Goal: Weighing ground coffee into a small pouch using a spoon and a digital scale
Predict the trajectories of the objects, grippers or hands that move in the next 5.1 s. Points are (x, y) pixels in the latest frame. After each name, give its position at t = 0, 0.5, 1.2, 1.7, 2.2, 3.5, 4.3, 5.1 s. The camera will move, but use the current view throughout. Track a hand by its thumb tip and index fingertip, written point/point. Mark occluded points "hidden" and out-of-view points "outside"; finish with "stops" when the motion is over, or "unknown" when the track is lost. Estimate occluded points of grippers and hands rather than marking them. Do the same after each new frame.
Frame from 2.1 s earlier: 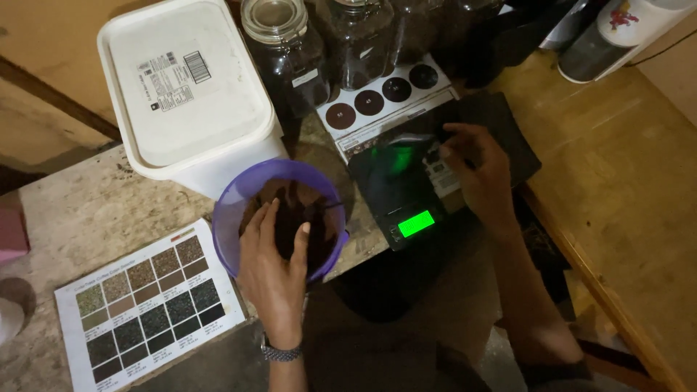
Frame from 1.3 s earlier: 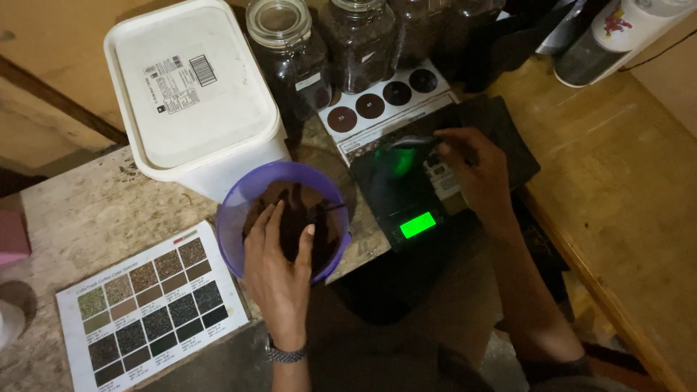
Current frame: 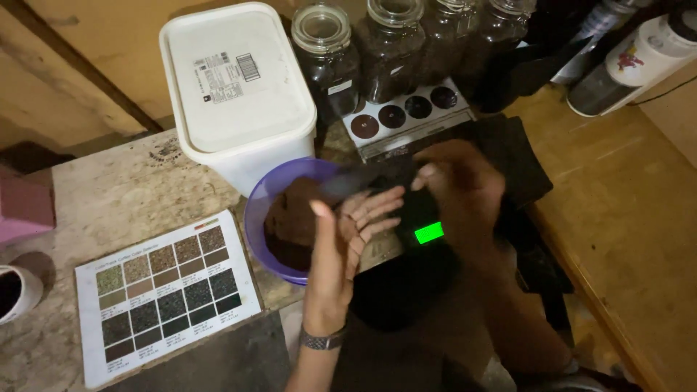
small black foil pouch: (368, 181) (245, 205) (207, 220) (200, 224) (204, 225) (221, 229) (307, 211) (306, 189)
metal spoon: hidden hidden (318, 216) (327, 214) (339, 205) (354, 179) hidden (347, 210)
left hand: (312, 205)/(376, 179) (215, 219)/(247, 176) (202, 234)/(218, 197) (216, 235)/(207, 212) (223, 231)/(216, 212) (231, 224)/(226, 214) (266, 218)/(310, 189) (315, 223)/(248, 193)
right hand: (422, 169)/(423, 160) (336, 201)/(334, 183) (330, 222)/(339, 226) (337, 218)/(343, 225) (343, 210)/(349, 213) (357, 185)/(356, 180) (341, 205)/(339, 188) (340, 168)/(340, 162)

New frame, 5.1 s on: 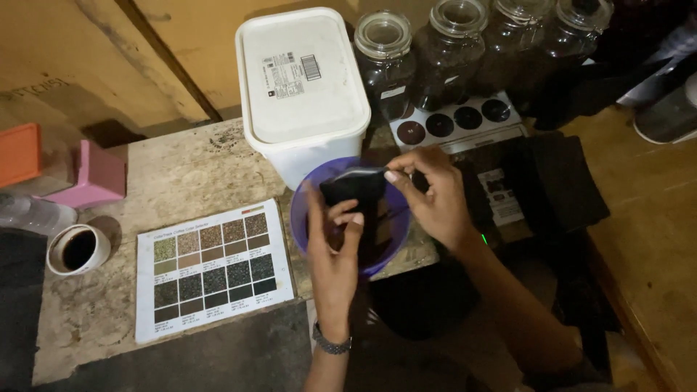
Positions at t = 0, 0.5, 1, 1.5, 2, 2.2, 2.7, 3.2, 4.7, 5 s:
small black foil pouch: (355, 188) (385, 172) (480, 163) (480, 180) stops
left hand: (360, 221)/(301, 186) (357, 215)/(294, 184) (367, 215)/(309, 182) (374, 218)/(308, 185) (377, 213)/(318, 181) (378, 213)/(320, 181) (381, 212)/(324, 180) (383, 214)/(326, 181) (389, 211)/(334, 177) (389, 212)/(335, 176)
right hand: (390, 172)/(391, 166) (430, 158)/(432, 146) (528, 147)/(531, 143) (522, 168)/(523, 164) (530, 176)/(529, 164) (527, 181)/(529, 170) (531, 187)/(531, 174) (526, 190)/(526, 178) (520, 182)/(523, 164) (508, 182)/(517, 160)

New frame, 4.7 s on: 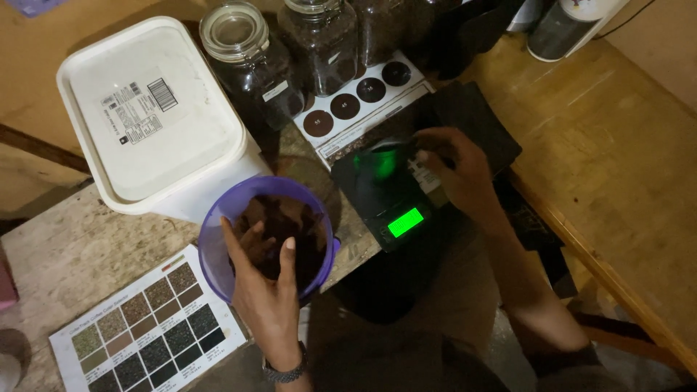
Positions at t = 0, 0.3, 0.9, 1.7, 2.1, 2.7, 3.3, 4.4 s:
small black foil pouch: (383, 162) (381, 162) (381, 163) (387, 194) (401, 196) (505, 175) (646, 146) (545, 42)
left hand: (288, 237)/(218, 219) (290, 237)/(219, 217) (290, 239)/(221, 217) (366, 204)/(363, 195) (391, 197)/(386, 196) (509, 164)/(501, 162) (669, 123)/(644, 116) (571, 46)/(559, 33)
right hand: (420, 155)/(419, 135) (409, 158)/(412, 132) (409, 152)/(406, 137) (414, 177)/(410, 172) (432, 182)/(432, 176) (525, 160)/(527, 153) (660, 120)/(654, 120) (514, 80)/(515, 80)

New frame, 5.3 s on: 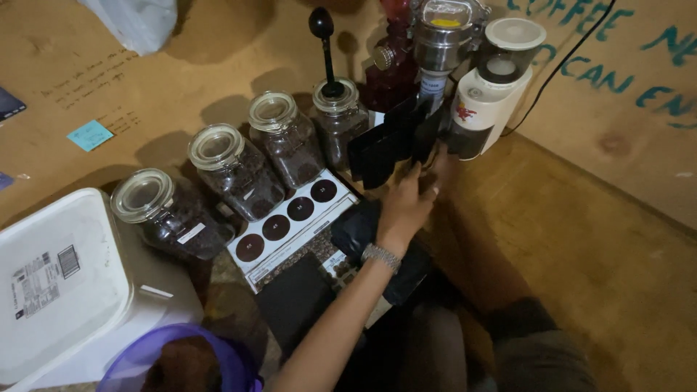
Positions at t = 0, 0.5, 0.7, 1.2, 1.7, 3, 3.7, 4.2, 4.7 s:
small black foil pouch: (376, 245) (376, 245) (384, 250) (382, 250) (376, 252) (279, 271) (279, 287) (289, 292) (291, 286)
left hand: (435, 185)/(417, 161) (360, 213)/(345, 187) (353, 226)/(337, 201) (355, 242)/(333, 215) (332, 246)/(308, 216) (273, 307)/(257, 347) (294, 325)/(273, 354) (301, 338)/(277, 358) (286, 340)/(266, 316)
right hand: (443, 137)/(434, 144) (398, 167)/(433, 139) (400, 166)/(435, 139) (404, 157)/(429, 137) (413, 189)/(415, 168) (336, 316)/(338, 290) (314, 315)/(316, 300) (319, 331)/(316, 326) (324, 331)/(319, 319)

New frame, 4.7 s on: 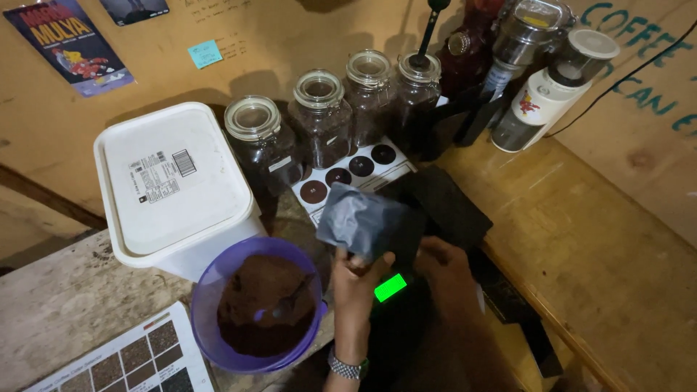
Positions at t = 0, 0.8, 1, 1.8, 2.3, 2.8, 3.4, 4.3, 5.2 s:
small black foil pouch: (370, 224) (381, 215) (387, 219) (376, 239) (369, 237) (407, 227) (432, 223) (420, 229) (386, 233)
left hand: (390, 257)/(364, 238) (384, 257)/(371, 230) (386, 254)/(366, 226) (381, 242)/(364, 233) (380, 244)/(363, 232) (345, 240)/(356, 228) (383, 249)/(382, 234) (358, 251)/(365, 239) (334, 252)/(339, 252)
right hand: (413, 259)/(407, 250) (394, 253)/(394, 250) (394, 252)/(395, 248) (406, 257)/(403, 244) (411, 267)/(418, 263) (455, 229)/(459, 236) (482, 196)/(482, 212) (461, 205)/(461, 220) (442, 221)/(439, 228)

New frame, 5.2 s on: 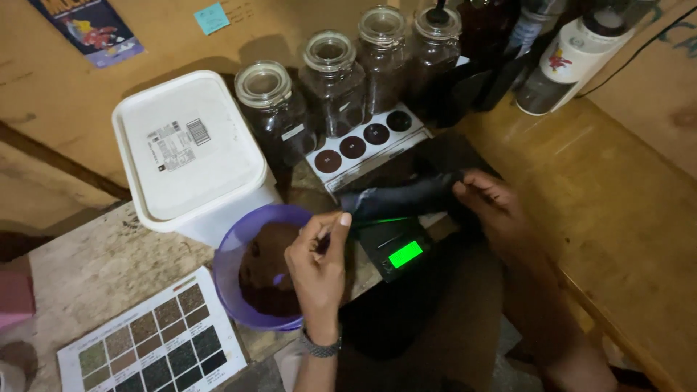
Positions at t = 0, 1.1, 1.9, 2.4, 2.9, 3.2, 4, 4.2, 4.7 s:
small black foil pouch: (399, 198) (172, 269) (152, 285) (154, 286) (175, 277) (180, 277) (198, 282) (165, 296) (160, 298)
metal spoon: (282, 279) (292, 276) (271, 237) (274, 244) (301, 237) (289, 245) (252, 263) (265, 250) (276, 268)
left hand: (345, 217)/(350, 218) (239, 266)/(139, 281) (214, 278)/(139, 299) (201, 280)/(148, 300) (210, 276)/(169, 292) (220, 273)/(173, 265) (237, 281)/(198, 267) (207, 285)/(156, 293) (209, 279)/(152, 298)
right hand: (458, 186)/(454, 194) (305, 261)/(301, 254) (276, 242)/(288, 240) (295, 245)/(287, 243) (330, 232)/(325, 223) (317, 237)/(312, 229) (267, 259)/(267, 255) (301, 243)/(297, 236) (298, 256)/(293, 262)

